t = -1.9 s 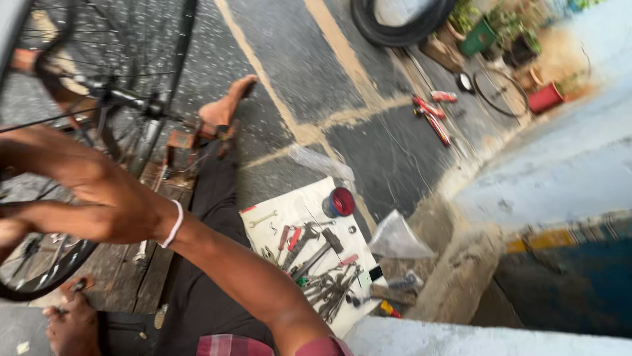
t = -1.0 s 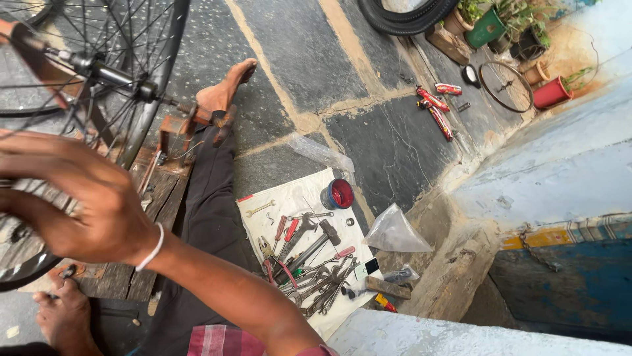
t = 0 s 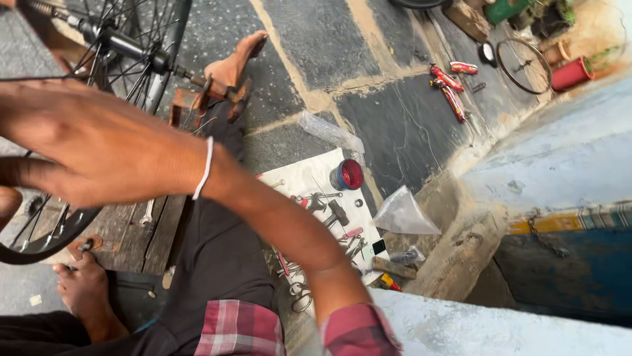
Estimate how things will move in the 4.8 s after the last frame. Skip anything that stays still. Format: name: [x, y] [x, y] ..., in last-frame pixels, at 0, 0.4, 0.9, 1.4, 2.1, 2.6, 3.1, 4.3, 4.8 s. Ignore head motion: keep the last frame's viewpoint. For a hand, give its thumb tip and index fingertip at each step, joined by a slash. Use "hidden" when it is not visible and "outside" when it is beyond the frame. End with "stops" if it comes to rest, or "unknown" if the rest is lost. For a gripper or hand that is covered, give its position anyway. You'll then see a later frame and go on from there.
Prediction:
black spoked bicycle wheel: [118, 47] [119, 41] [111, 42] [127, 50] [130, 70] [52, 127] [63, 117] [31, 166] [35, 165]
round metal spoke key: hidden hidden hidden hidden hidden hidden [157, 204] [142, 186] [143, 187]
left hand: [101, 254]/[66, 228] [108, 262]/[84, 244] [86, 256]/[69, 244] [79, 254]/[67, 244] [65, 233]/[53, 222] [38, 256]/[26, 252] [32, 253]/[30, 257] outside/[23, 227] outside/[29, 228]
right hand: [7, 173]/outside outside [14, 173]/outside [29, 140]/[34, 114] [38, 172]/[40, 148] [120, 63]/[110, 46] [142, 199]/[150, 194] [140, 197]/[142, 188] [140, 198]/[142, 189]

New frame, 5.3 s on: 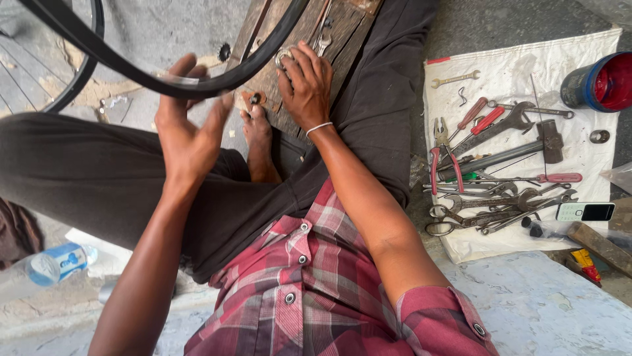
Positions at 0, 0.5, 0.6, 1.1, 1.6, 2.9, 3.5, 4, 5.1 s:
black spoked bicycle wheel: [163, 28] [170, 28] [169, 27] [185, 21] [176, 33] [157, 21] [178, 26] [164, 3] outside
left hand: [218, 97]/[192, 68] [224, 85]/[210, 73] [213, 85]/[199, 74] [102, 10]/outside [114, 35]/[55, 9] [124, 47]/[97, 32] [221, 86]/[204, 69] [97, 93]/[73, 62] outside
right hand: [282, 72]/[284, 61] [283, 69]/[286, 58] [280, 70]/[284, 59] [286, 68]/[291, 58] [282, 70]/[286, 59] [281, 65]/[285, 53] [283, 66]/[288, 53] [283, 67]/[288, 54] [20, 73]/outside

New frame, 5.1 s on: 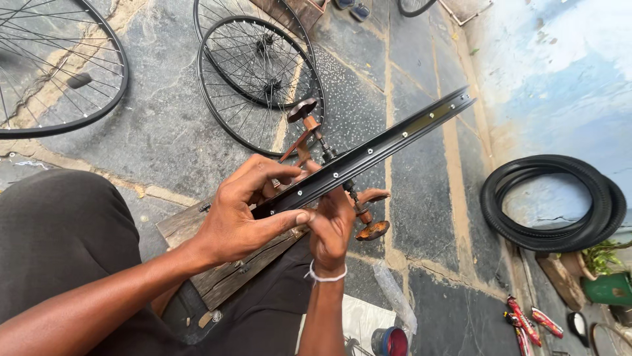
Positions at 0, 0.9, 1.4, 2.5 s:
black spoked bicycle wheel: [351, 163] [350, 162] [349, 164] [382, 155]
left hand: [302, 217]/[298, 170] [296, 221]/[293, 172] [295, 221]/[295, 182] [320, 206]/[321, 160]
right hand: [305, 205]/[315, 167] [299, 202]/[308, 184] [288, 208]/[299, 163] [310, 194]/[331, 176]

